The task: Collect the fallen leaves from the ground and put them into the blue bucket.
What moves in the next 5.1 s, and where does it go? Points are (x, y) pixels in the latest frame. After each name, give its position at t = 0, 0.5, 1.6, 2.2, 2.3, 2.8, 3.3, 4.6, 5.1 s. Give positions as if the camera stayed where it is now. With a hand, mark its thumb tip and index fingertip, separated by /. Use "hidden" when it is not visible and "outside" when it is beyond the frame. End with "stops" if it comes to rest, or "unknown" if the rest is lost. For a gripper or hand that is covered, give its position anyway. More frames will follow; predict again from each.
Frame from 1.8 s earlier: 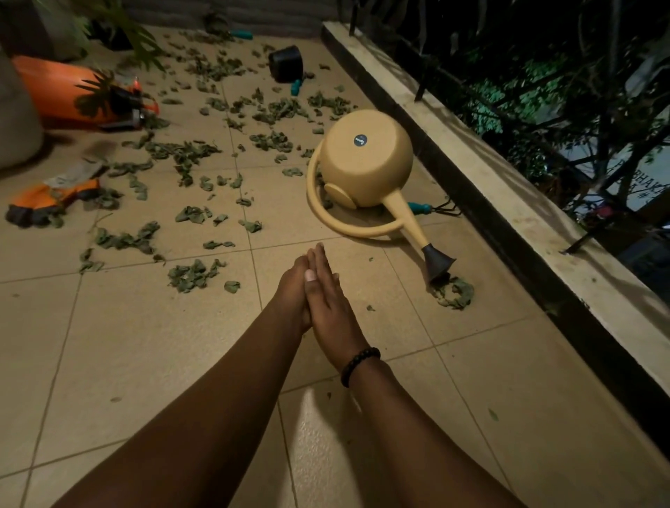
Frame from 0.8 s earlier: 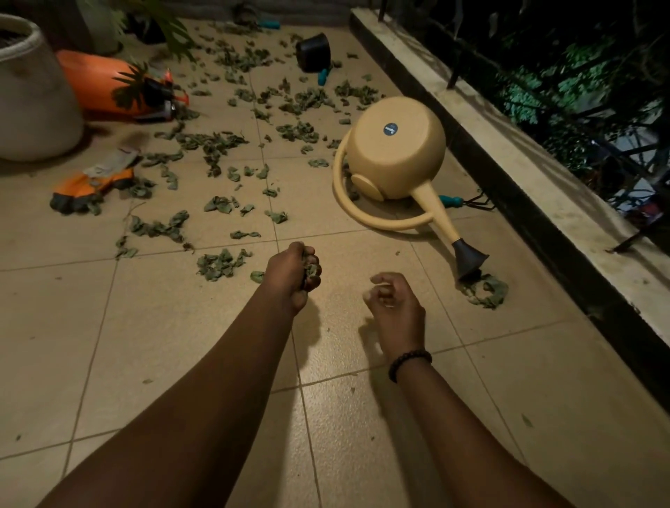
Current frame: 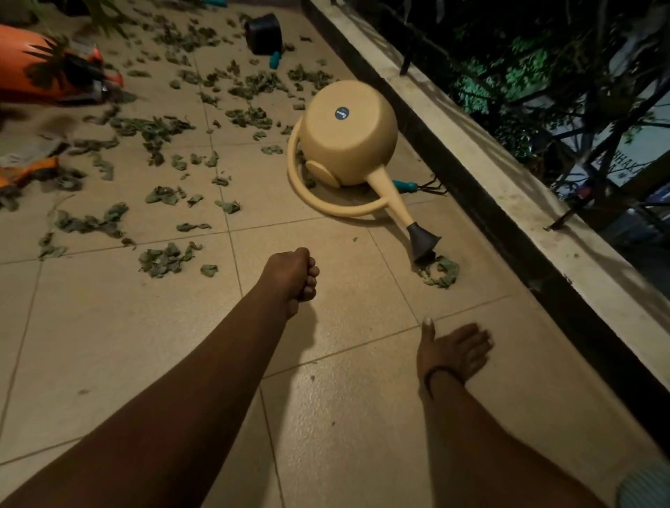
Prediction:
bunch of dried green leaves: hidden hidden (243, 264) (158, 286) (132, 291) (62, 319) (99, 304) outside outside
left hand: (304, 257)/(312, 264) (255, 265)/(263, 271) (221, 231)/(240, 247) (126, 249)/(144, 267) (89, 256)/(115, 270) (19, 295)/(46, 300) (55, 277)/(96, 284) outside outside
right hand: (431, 320)/(477, 328) (412, 277)/(414, 274) (291, 261)/(273, 247) (286, 333)/(269, 335) (265, 305)/(263, 293) (113, 283)/(111, 258) (112, 258)/(101, 247) (151, 254)/(147, 262) outside

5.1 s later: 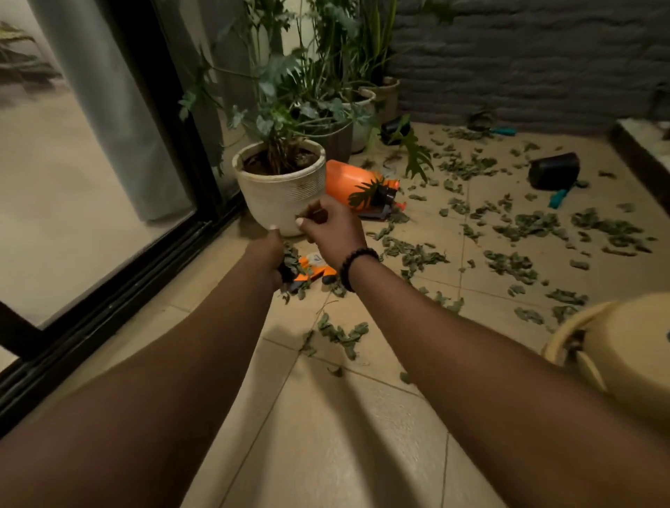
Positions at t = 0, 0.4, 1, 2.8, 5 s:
bunch of dried green leaves: (290, 263) (323, 262) (283, 299) (308, 252) (311, 248)
left hand: (278, 224)/(289, 240) (310, 228)/(331, 238) (270, 273)/(279, 282) (311, 243)/(330, 246) (314, 238)/(322, 234)
right hand: (299, 224)/(304, 220) (320, 252)/(311, 245) (415, 333)/(441, 326) (311, 233)/(313, 221) (322, 252)/(300, 234)

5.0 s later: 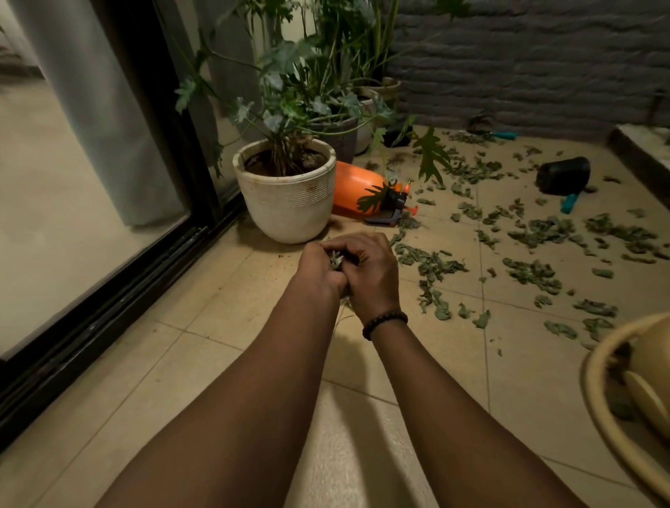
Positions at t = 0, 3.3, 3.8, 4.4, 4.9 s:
bunch of dried green leaves: (337, 261) (656, 322) (621, 319) (547, 281) (482, 283)
yellow watering can: (644, 388) hidden hidden outside outside
left hand: (338, 249)/(350, 245) (650, 297)/(656, 314) (618, 291)/(622, 311) (548, 256)/(549, 275) (481, 266)/(486, 276)

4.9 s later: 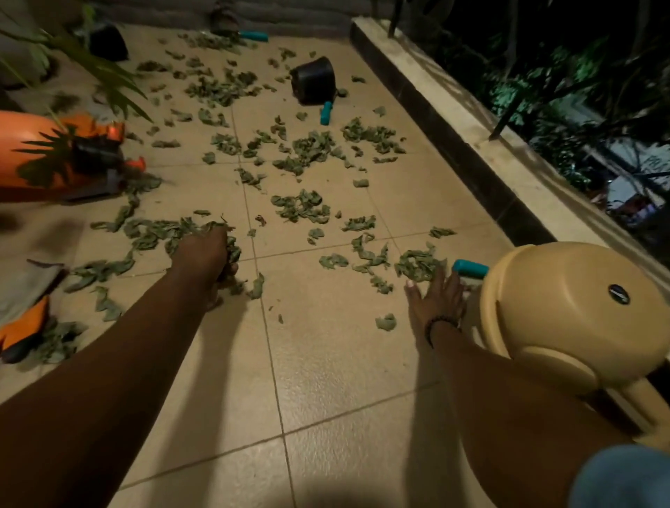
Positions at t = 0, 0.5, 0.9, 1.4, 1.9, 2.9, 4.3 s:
bunch of dried green leaves: (229, 255) (244, 267) (266, 262) (241, 199) (163, 185) (73, 283) hidden
left hand: (222, 231)/(229, 244) (235, 243)/(244, 251) (251, 233)/(270, 244) (252, 187)/(274, 195) (184, 181)/(219, 179) (57, 265)/(70, 263) (33, 158)/(99, 156)
right hand: (411, 281)/(439, 267) (327, 332)/(329, 312) (286, 242)/(272, 238) (252, 177)/(251, 201) (161, 162)/(184, 144) (124, 314)/(132, 276) (9, 154)/(64, 108)

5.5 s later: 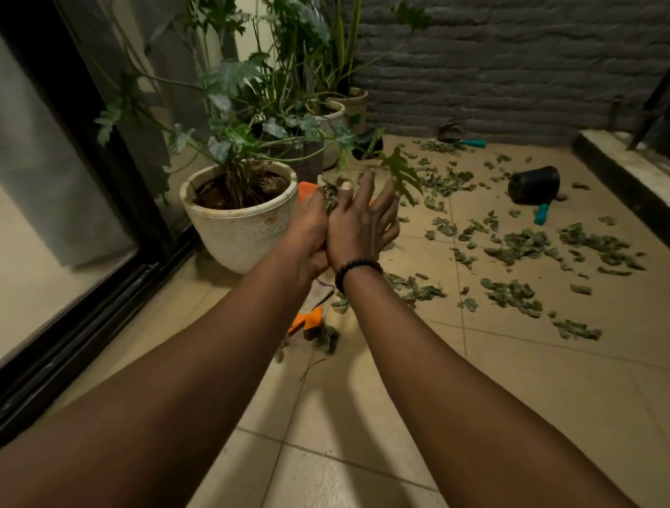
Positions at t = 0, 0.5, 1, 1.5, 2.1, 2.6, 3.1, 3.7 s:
bunch of dried green leaves: (331, 196) (249, 268) (261, 268) (261, 246) (237, 268) (233, 287) (265, 299) (313, 295)
orange and grey gardening glove: (308, 314) (292, 312) (284, 291) (281, 284) (228, 317) stops
left hand: (326, 188)/(338, 200) (234, 249)/(244, 254) (246, 251)/(257, 253) (248, 225)/(259, 228) (226, 246)/(235, 248) (223, 265)/(234, 269) (252, 282)/(261, 285) (304, 277)/(312, 280)
right hand: (351, 185)/(370, 172) (309, 309)/(324, 305) (293, 272)/(290, 274) (282, 265)/(280, 265) (253, 379)/(242, 354) (247, 344)/(237, 320) (351, 306)/(359, 285) (383, 296)/(380, 296)

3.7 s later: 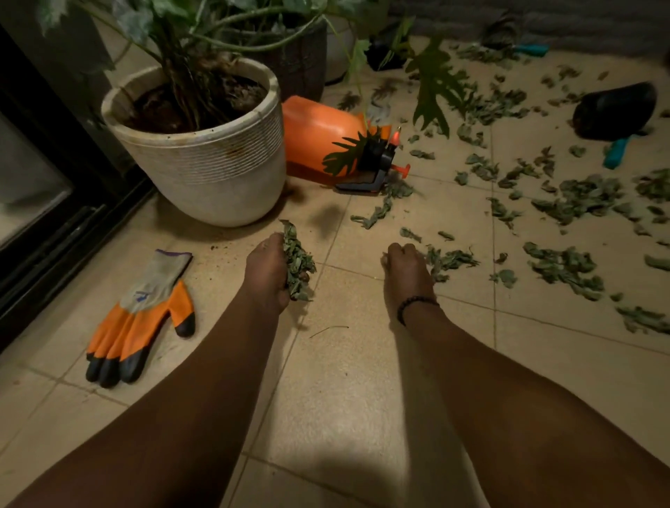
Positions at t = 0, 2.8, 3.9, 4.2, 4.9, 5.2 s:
bunch of dried green leaves: (297, 263) (370, 188) (401, 200) (389, 201) (420, 185) (466, 161)
left hand: (284, 238)/(296, 242) (369, 150)/(368, 166) (410, 159)/(398, 177) (391, 165)/(384, 176) (415, 151)/(416, 161) (456, 143)/(470, 154)
right hand: (391, 263)/(388, 261) (454, 238)/(473, 221) (517, 248)/(519, 244) (420, 268)/(445, 222) (475, 190)/(490, 173) (489, 123)/(480, 119)

